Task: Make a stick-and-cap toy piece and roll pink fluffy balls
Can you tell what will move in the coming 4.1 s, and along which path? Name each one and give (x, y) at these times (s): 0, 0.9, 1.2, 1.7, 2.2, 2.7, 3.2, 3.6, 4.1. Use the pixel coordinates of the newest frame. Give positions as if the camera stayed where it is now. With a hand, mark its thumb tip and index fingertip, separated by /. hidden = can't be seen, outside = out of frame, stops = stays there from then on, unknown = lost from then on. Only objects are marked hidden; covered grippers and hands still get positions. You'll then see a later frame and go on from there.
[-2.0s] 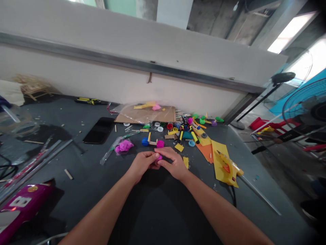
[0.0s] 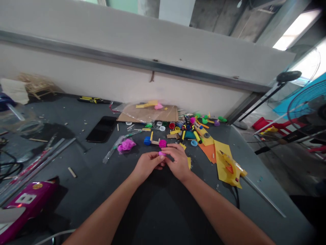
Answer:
right hand: (162, 156)/(160, 153) (161, 159)/(158, 150) (161, 157)/(157, 155) (163, 156)/(159, 151) (162, 158)/(159, 152) (159, 160)/(158, 155) (158, 163)/(160, 152) (160, 160)/(161, 156) (159, 160)/(159, 157)

